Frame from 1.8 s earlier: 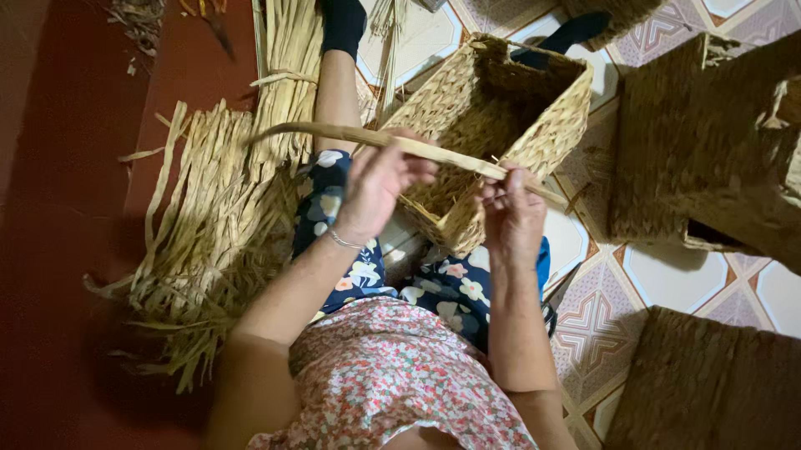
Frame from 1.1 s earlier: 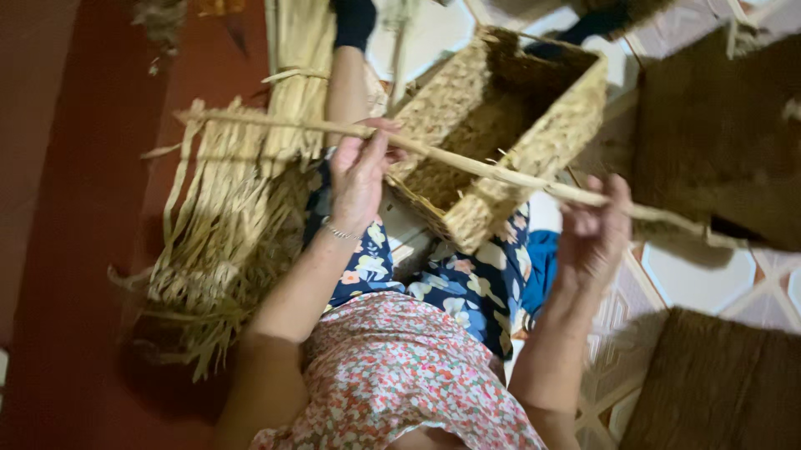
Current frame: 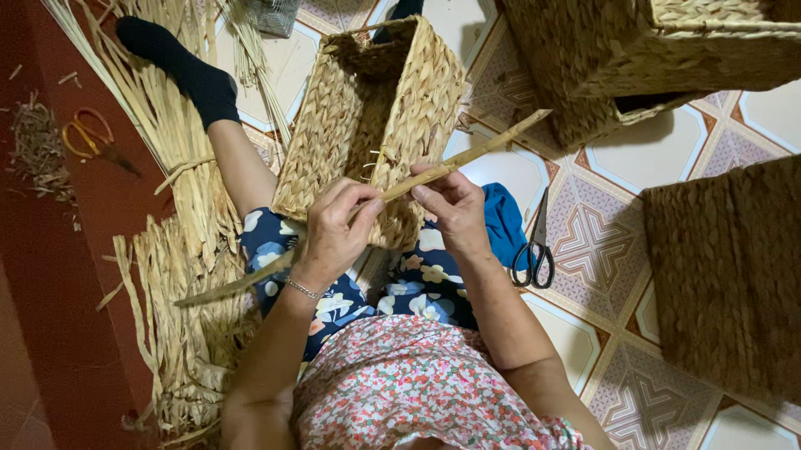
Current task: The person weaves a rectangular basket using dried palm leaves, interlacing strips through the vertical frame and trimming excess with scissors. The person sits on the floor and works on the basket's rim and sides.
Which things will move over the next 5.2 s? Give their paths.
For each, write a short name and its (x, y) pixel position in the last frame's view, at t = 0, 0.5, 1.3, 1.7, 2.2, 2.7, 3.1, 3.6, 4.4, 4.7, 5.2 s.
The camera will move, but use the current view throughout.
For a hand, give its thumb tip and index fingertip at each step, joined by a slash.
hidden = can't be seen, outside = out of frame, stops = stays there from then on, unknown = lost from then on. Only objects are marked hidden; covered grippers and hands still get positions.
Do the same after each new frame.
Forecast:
long dried leaf strip: (369, 206) (366, 221) (345, 220) (358, 201) (331, 233) (325, 235) (330, 234) (356, 225) (419, 258) (416, 256) (417, 267)
large black scissors: (536, 247) (536, 247) (530, 248) (548, 252) (547, 247) (506, 255) (496, 248) (526, 252) (523, 264) stops
left hand: (375, 202)/(373, 196) (396, 212)/(394, 195) (387, 200)/(392, 192) (426, 188)/(428, 179) (431, 193)/(430, 186) (427, 199)/(425, 195) (428, 205)/(428, 197) (421, 202)/(421, 194) (435, 215)/(439, 209) (432, 218)/(434, 211) (436, 221)/(433, 221)
right hand: (419, 188)/(418, 168) (426, 196)/(424, 189) (517, 275)/(537, 259) (546, 243)/(543, 239) (554, 251)/(535, 241) (515, 269)/(502, 235) (497, 260)/(489, 239) (516, 263)/(536, 248) (449, 211)/(452, 207) (447, 215)/(452, 213) (447, 221)/(454, 223)

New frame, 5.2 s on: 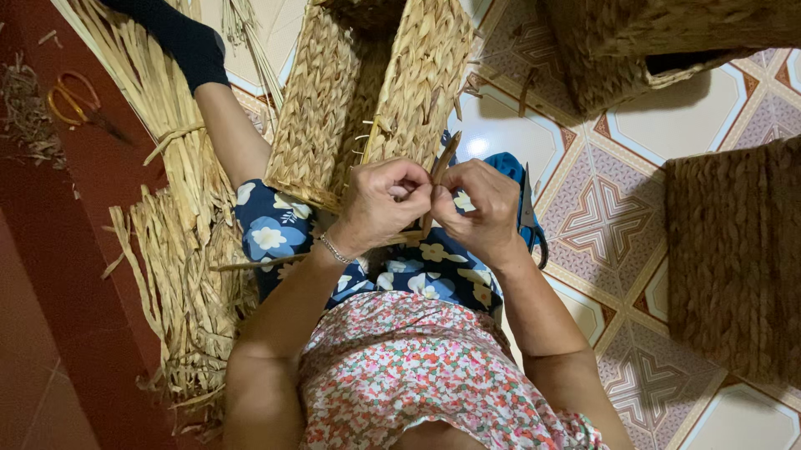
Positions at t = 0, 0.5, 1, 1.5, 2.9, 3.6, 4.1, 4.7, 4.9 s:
long dried leaf strip: (407, 236) (399, 249) (402, 247) (429, 212) (431, 196) (443, 180) (445, 176) (496, 159) (482, 146)
thin dried leaf sliver: hidden hidden hidden hidden (120, 241) (137, 183) (233, 197) (223, 202) (223, 202)
left hand: (429, 186)/(425, 186) (428, 188)/(429, 175) (425, 182)/(428, 176) (421, 179)/(414, 179) outside/(14, 271) (118, 284)/(130, 241) (208, 262)/(227, 255) (357, 127)/(361, 116) (380, 107)/(384, 102)
right hand: (440, 186)/(447, 188) (446, 185)/(448, 183) (447, 182)/(446, 171) (465, 148)/(460, 144) (663, 156)/(653, 155) (523, 163)/(528, 155) (380, 208)/(385, 198) (444, 136)/(444, 134) (426, 120)/(426, 116)

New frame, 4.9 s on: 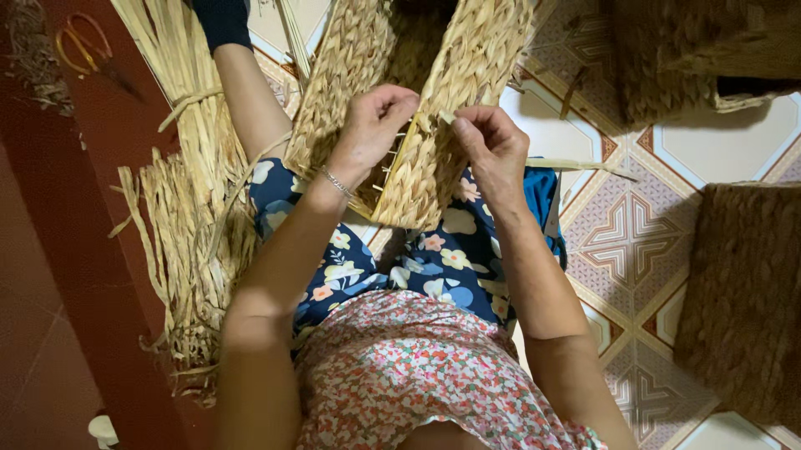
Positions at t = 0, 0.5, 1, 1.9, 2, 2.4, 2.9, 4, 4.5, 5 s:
long dried leaf strip: (513, 160) (487, 145) (483, 149) (477, 150) (484, 158) (465, 203) (356, 192) (215, 119) (212, 112) (328, 105)
rectangular woven basket with unfinished rim: (411, 98) (402, 100) (393, 101) (388, 104) (391, 104) (399, 100) (397, 94) (392, 99) stops
left hand: (412, 102)/(416, 96) (412, 109)/(421, 110) (416, 121)/(422, 105) (403, 128)/(402, 112) (412, 129)/(409, 105) (421, 127)/(414, 126) (391, 116)/(408, 125) (91, 113)/(28, 133) (117, 122)/(113, 121) (363, 114)/(364, 118)
right hand: (460, 124)/(460, 120) (434, 115)/(444, 120) (429, 115)/(440, 122) (476, 150)/(494, 155) (483, 162)/(505, 164) (464, 211)/(473, 213) (433, 152)/(427, 147) (420, 137)/(419, 107) (427, 132)/(436, 105) (425, 135)/(434, 130)

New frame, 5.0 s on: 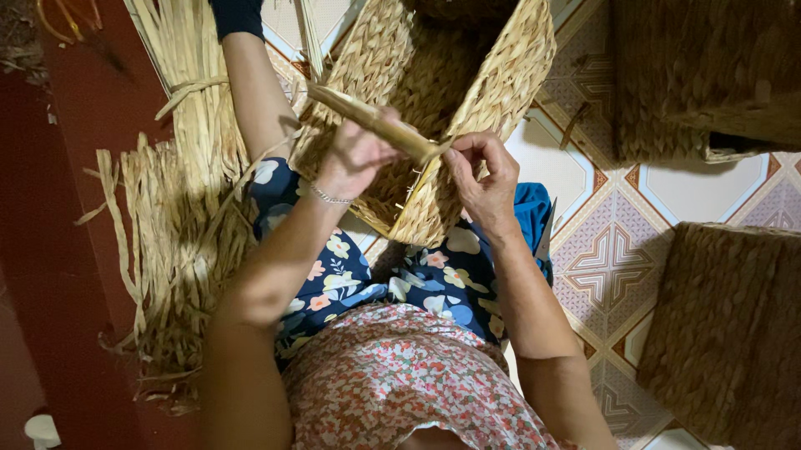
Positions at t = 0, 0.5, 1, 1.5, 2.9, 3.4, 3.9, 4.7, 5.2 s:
long dried leaf strip: (357, 111) (390, 137) (432, 109) (440, 117) (499, 238) (497, 212) (501, 220) (450, 246) (379, 161)
rectangular woven basket with unfinished rim: (423, 112) (423, 115) (423, 114) (425, 113) (427, 112) (434, 116) stops
left hand: (389, 124)/(389, 128) (423, 151)/(427, 138) (437, 148)/(434, 133) (430, 146)/(437, 132) (442, 144)/(438, 141) (444, 155)/(442, 145) (446, 155)/(432, 148) (444, 168)/(433, 159) (417, 130)/(415, 136)
right hand: (449, 151)/(458, 147) (439, 157)/(463, 154) (448, 152)/(454, 144) (446, 161)/(452, 155) (556, 292)/(566, 287) (464, 194)/(473, 193) (480, 207)/(481, 217) (461, 234)/(450, 239) (441, 147)/(438, 128)

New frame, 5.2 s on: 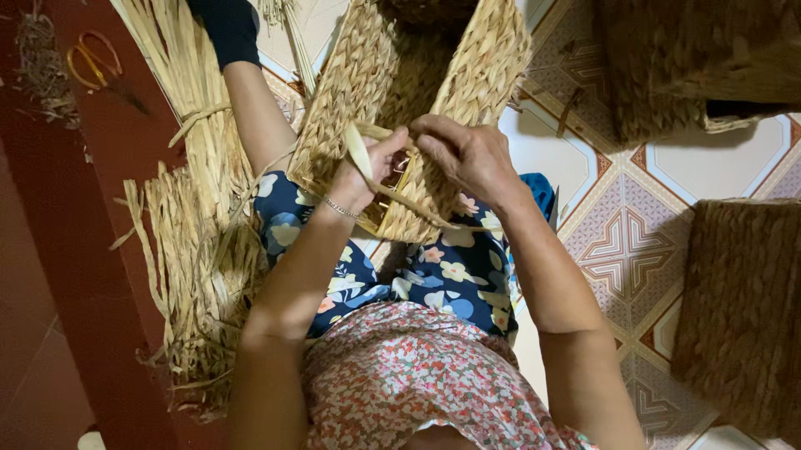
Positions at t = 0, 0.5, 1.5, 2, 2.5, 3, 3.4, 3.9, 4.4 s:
long dried leaf strip: (363, 162) (293, 97) (267, 108) (361, 129) (371, 130) (388, 139) (383, 137) (407, 159) (509, 212)
left hand: (399, 130)/(400, 135) (228, 63)/(233, 60) (126, 76)/(139, 68) (394, 161)/(392, 150) (402, 156)/(403, 151) (411, 158)/(408, 147) (407, 161)/(409, 140) (407, 155)/(414, 141) (410, 162)/(414, 153)
right hand: (418, 142)/(414, 124) (424, 152)/(419, 125) (422, 164)/(431, 120) (423, 168)/(431, 118) (425, 168)/(447, 128) (423, 165)/(430, 162) (420, 172)/(428, 161) (443, 180)/(450, 177) (606, 254)/(613, 260)

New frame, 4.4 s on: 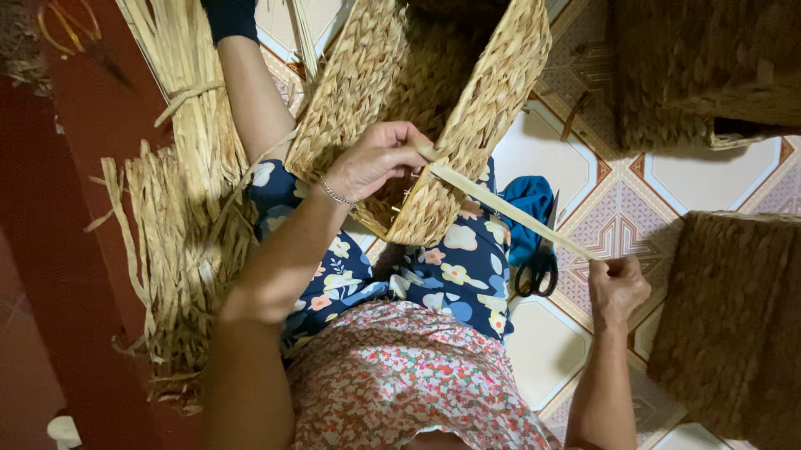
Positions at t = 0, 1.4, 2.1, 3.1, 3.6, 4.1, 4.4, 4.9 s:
long dried leaf strip: (513, 212) (484, 223) (429, 256) (239, 91) (249, 77) (272, 102) (267, 114) (275, 135)
left hand: (421, 157)/(425, 148) (430, 166)/(429, 156) (429, 167)/(422, 155) (196, 64)/(197, 57) (180, 48)/(141, 50) (163, 73)/(150, 43) (155, 95)/(161, 98) (165, 131)/(175, 116)
right hand: (602, 259)/(607, 266) (461, 210)/(474, 229) (433, 236)/(430, 251) (431, 165)/(438, 113) (434, 164)/(442, 114) stops

